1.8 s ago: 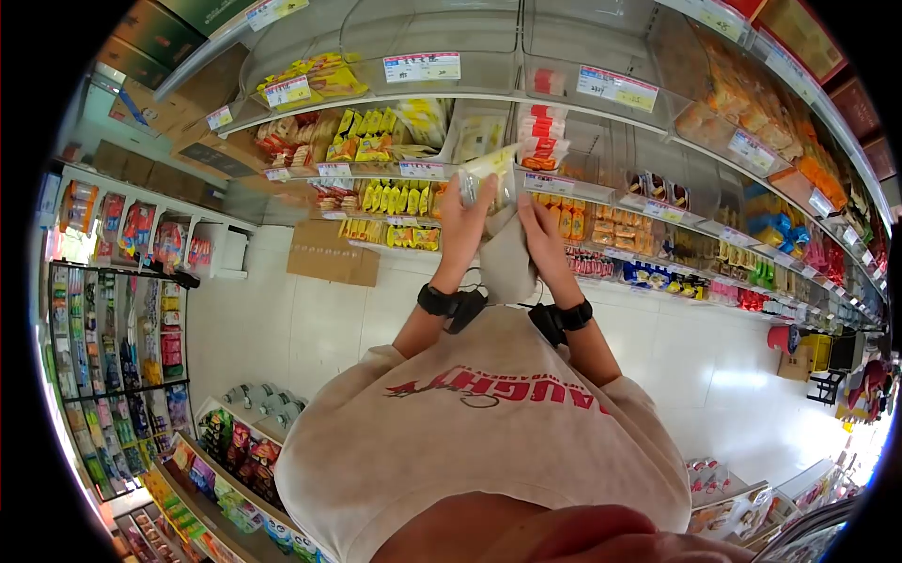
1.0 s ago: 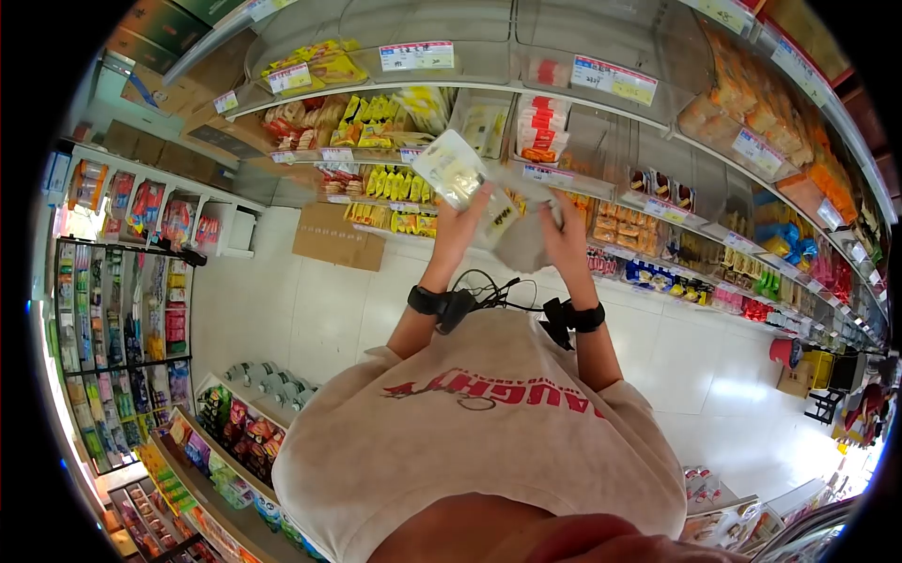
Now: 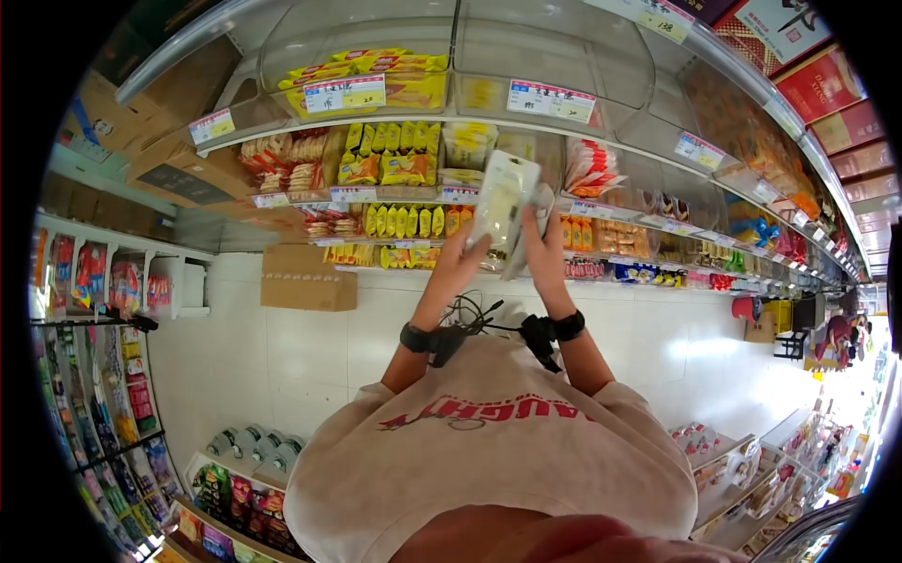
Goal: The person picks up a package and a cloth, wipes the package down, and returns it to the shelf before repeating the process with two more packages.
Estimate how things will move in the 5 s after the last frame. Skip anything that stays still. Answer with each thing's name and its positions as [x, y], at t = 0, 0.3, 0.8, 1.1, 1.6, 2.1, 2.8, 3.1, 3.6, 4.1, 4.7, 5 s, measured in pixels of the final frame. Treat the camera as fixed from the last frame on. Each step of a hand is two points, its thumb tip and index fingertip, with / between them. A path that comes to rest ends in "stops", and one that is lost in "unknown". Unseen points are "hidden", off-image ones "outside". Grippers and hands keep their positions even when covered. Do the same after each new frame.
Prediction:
grey cleaning cloth: [533, 225] [540, 187] [547, 184] [532, 211] [529, 187] [502, 222] [543, 232] [598, 239] [612, 294] [553, 292] [499, 222] [467, 197]
clear snack pouch with yellow label: [502, 208] [506, 191] [517, 163] stops
left hand: [489, 238]/[493, 220] [488, 221]/[495, 199] [530, 183]/[527, 169] [525, 192]/[512, 179] [529, 185]/[522, 179] [510, 215]/[501, 192] [523, 218]/[521, 215] [565, 222]/[568, 223] [612, 279]/[611, 269] [528, 270]/[538, 260] [437, 223]/[429, 206] [442, 186]/[437, 166]
right hand: [525, 211]/[530, 198] [528, 226]/[539, 198] [549, 194]/[553, 168] [534, 185]/[534, 165] [544, 187]/[541, 172] [509, 217]/[511, 201] [566, 223]/[567, 214] [593, 261]/[594, 245] [607, 296]/[598, 282] [569, 318]/[561, 305] [495, 231]/[493, 211] [482, 214]/[474, 187]

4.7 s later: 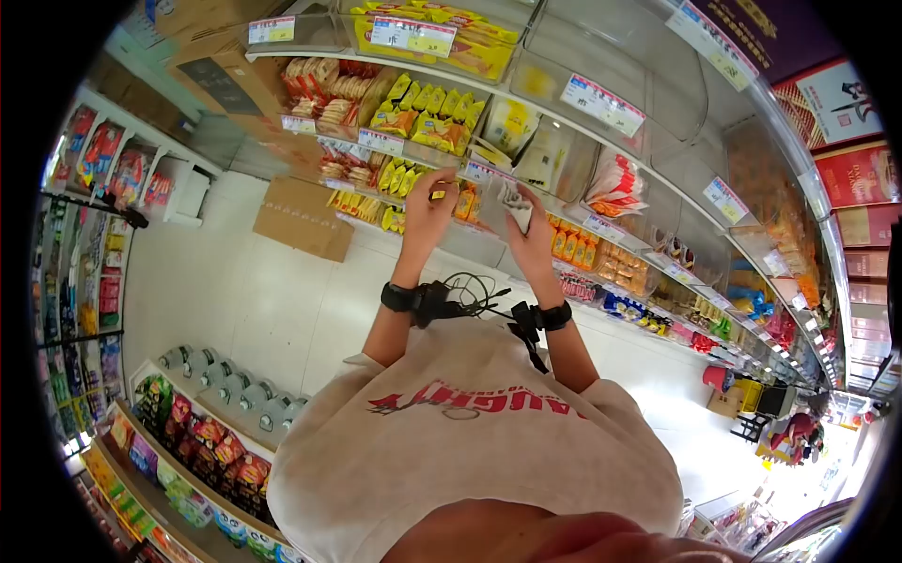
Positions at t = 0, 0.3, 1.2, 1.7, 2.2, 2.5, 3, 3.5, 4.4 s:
grey cleaning cloth: [516, 207] [491, 174] [555, 188] [548, 201] [637, 260] [659, 283] [646, 306] [601, 253] [496, 172]
clear snack pouch with yellow label: [492, 153] [492, 153] [497, 145] [513, 200] [610, 247] [616, 308] [607, 300] [578, 234] [478, 156]
left hand: [456, 188]/[453, 171] [471, 157]/[473, 136] [481, 139]/[482, 131] [513, 166]/[510, 153] [627, 262]/[625, 236] [632, 317]/[633, 298] [620, 302]/[611, 301] [595, 251]/[588, 266] [477, 155]/[492, 185]
right hand: [509, 214]/[513, 195] [501, 195]/[502, 166] [566, 191]/[564, 183] [533, 195]/[533, 196] [614, 275]/[645, 247] [657, 295]/[648, 279] [647, 303]/[639, 290] [582, 271]/[599, 241] [482, 201]/[506, 164]

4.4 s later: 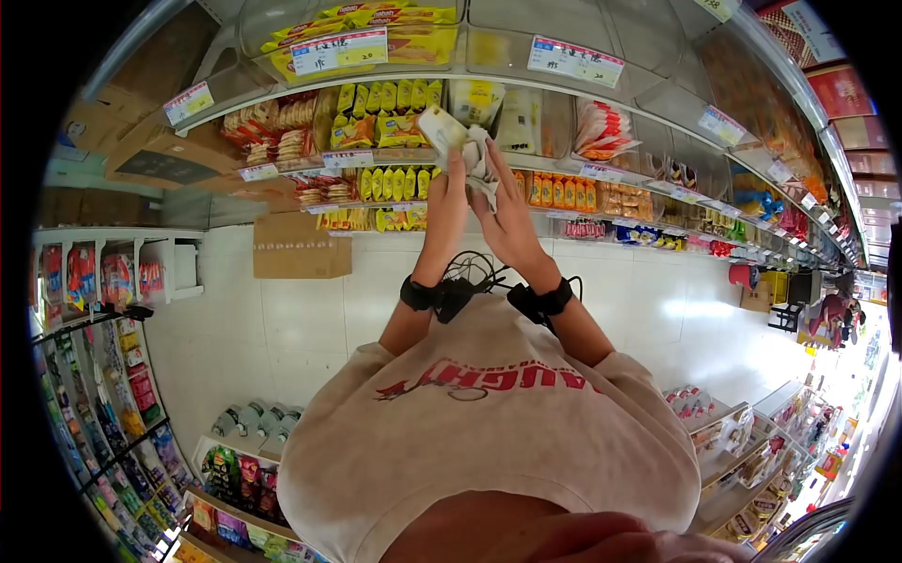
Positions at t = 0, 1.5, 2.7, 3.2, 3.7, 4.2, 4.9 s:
grey cleaning cloth: [479, 162] [577, 116] [506, 134] [515, 129] [489, 147] [549, 136] [629, 173]
clear snack pouch with yellow label: [454, 148] [542, 149] [525, 112] stops
clear snack pouch with yellow label: hidden hidden [486, 144] [484, 139] [470, 142] [497, 135] [572, 171]
clear snack pouch with yellow label: hidden hidden [478, 99] [478, 99] [478, 99] [478, 99] [458, 114]
left hand: [455, 152]/[479, 174] [534, 155]/[528, 161] [492, 160]/[481, 132] [476, 143]/[472, 136] [463, 143]/[462, 133] [493, 127]/[483, 121] [462, 121]/[448, 126]
right hand: [475, 196]/[488, 150] [565, 114]/[563, 105] [510, 145]/[508, 130] [509, 145]/[507, 123] [498, 162]/[496, 132] [533, 139]/[536, 126] [611, 169]/[608, 166]

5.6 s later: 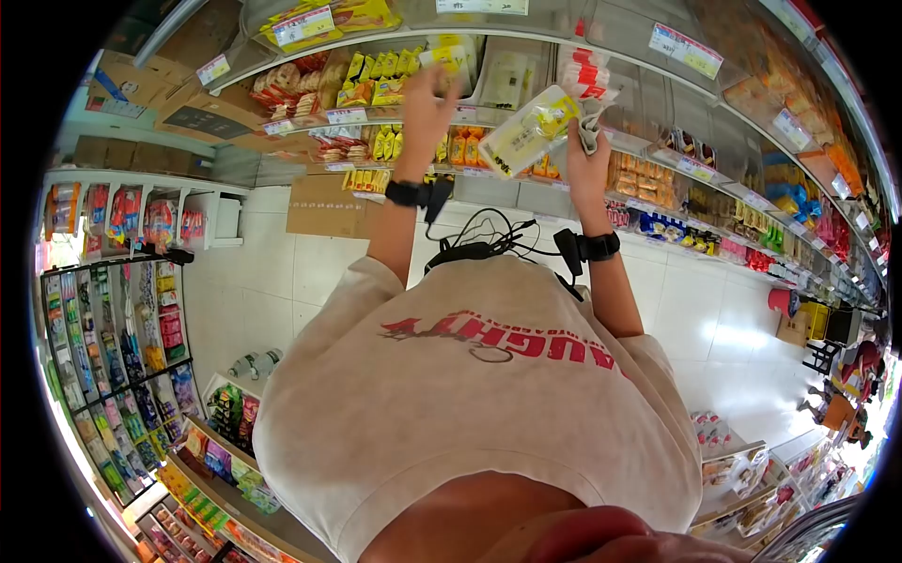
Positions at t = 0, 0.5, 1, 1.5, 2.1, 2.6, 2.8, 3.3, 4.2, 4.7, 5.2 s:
grey cleaning cloth: [593, 120] [582, 115] [544, 117] [557, 130] [557, 121] [532, 154] [569, 143] [562, 165] [556, 129] [487, 137] [499, 99]
clear snack pouch with yellow label: [528, 131] [529, 121] [508, 129] [517, 112] [524, 127] [494, 130] [530, 110] [531, 133] [519, 159] [505, 123] [502, 86]
left hand: [467, 84]/[446, 63] [528, 120]/[503, 91] [501, 105]/[509, 113] [498, 108]/[489, 97] [520, 116]/[524, 142] [481, 102]/[496, 119] [514, 115]/[483, 94] [548, 139]/[552, 146] [522, 166]/[522, 164] [460, 132]/[466, 119] [488, 102]/[489, 81]
right hand: [573, 121]/[572, 124] [560, 109]/[558, 109] [517, 123]/[518, 105] [530, 132]/[536, 122] [534, 130]/[537, 113] [525, 173]/[525, 155] [555, 164]/[568, 132] [553, 180]/[565, 148] [543, 128]/[548, 111] [475, 135]/[482, 125] [511, 124]/[516, 74]

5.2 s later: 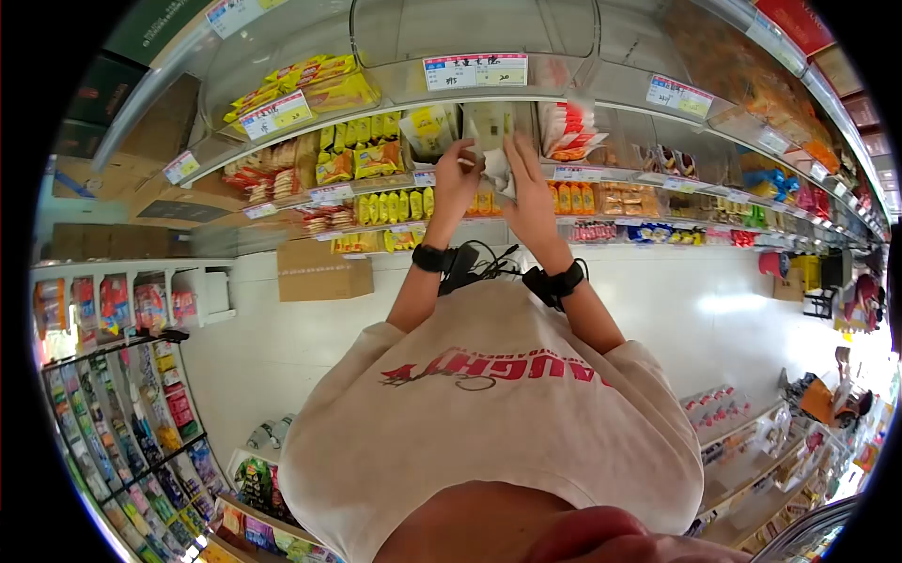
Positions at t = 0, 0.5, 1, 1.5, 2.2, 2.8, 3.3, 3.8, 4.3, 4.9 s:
grey cleaning cloth: [498, 169] [477, 163] [482, 120] [485, 125] [443, 168] [474, 188] [559, 196] [633, 186] [601, 215] [561, 193]
clear snack pouch with yellow label: [427, 131] [426, 123] [422, 130] [434, 133] [414, 189] [456, 170] [538, 167] [547, 193] [516, 202] [514, 197]
left hand: [480, 166]/[477, 142] [458, 127]/[460, 116] [423, 130]/[397, 119] [426, 132]/[420, 130] [375, 166]/[377, 163] [441, 177]/[467, 164] [528, 178]/[539, 170] [538, 189]/[554, 175] [525, 203]/[530, 189] [519, 200]/[490, 175]
right hand: [513, 191]/[512, 141] [490, 167]/[481, 149] [481, 125]/[487, 93] [482, 131]/[484, 117] [422, 190]/[428, 177] [457, 212]/[462, 172] [553, 211]/[555, 196] [613, 220]/[616, 188] [591, 235]/[580, 213] [536, 207]/[533, 199]

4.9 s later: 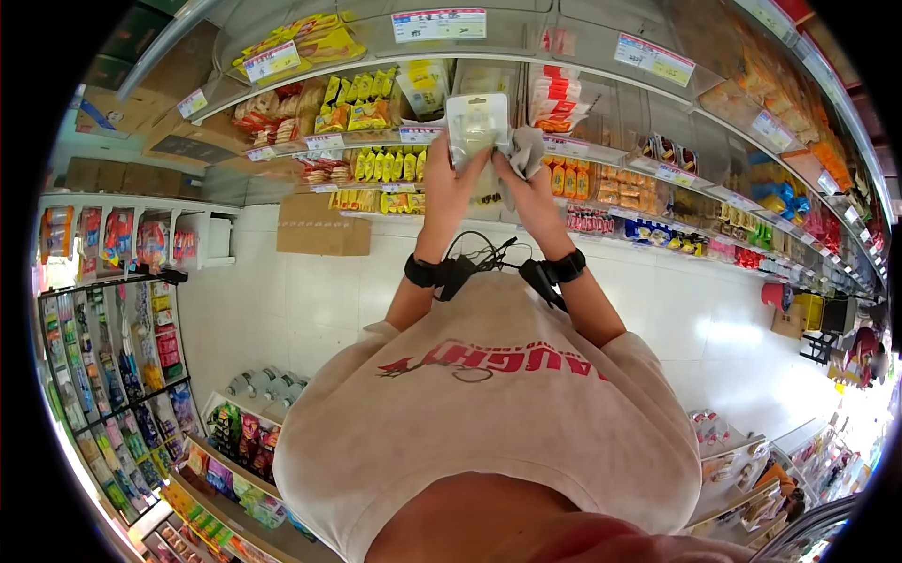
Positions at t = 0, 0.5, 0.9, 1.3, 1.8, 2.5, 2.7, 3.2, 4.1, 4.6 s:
grey cleaning cloth: [526, 151] [455, 127] [483, 124] [442, 139] [484, 109] [466, 114] [464, 104] [460, 88] [392, 155] [482, 156]
clear snack pouch with yellow label: [481, 152] [422, 155] [418, 161] [436, 108] [469, 96] [478, 97] hidden hidden hidden hidden
clear snack pouch with yellow label: [423, 87] [423, 87] [423, 87] [423, 87] [423, 87] [423, 88] [423, 89] [419, 93] [387, 172] [444, 130]
left hand: [481, 151]/[456, 126] [414, 142]/[437, 143] [410, 152]/[420, 159] [396, 113]/[430, 111] [453, 100]/[457, 84] [435, 82]/[440, 74] [408, 81]/[402, 63] [408, 97]/[405, 89] [359, 146]/[367, 146] [425, 152]/[423, 133]
right hand: [496, 160]/[498, 154] [430, 129]/[443, 118] [456, 116]/[464, 112] [417, 139]/[423, 134] [464, 121]/[477, 100] [466, 127]/[471, 121] [462, 119]/[472, 112] [442, 93]/[459, 88] [383, 162]/[393, 155] [475, 165]/[481, 141]

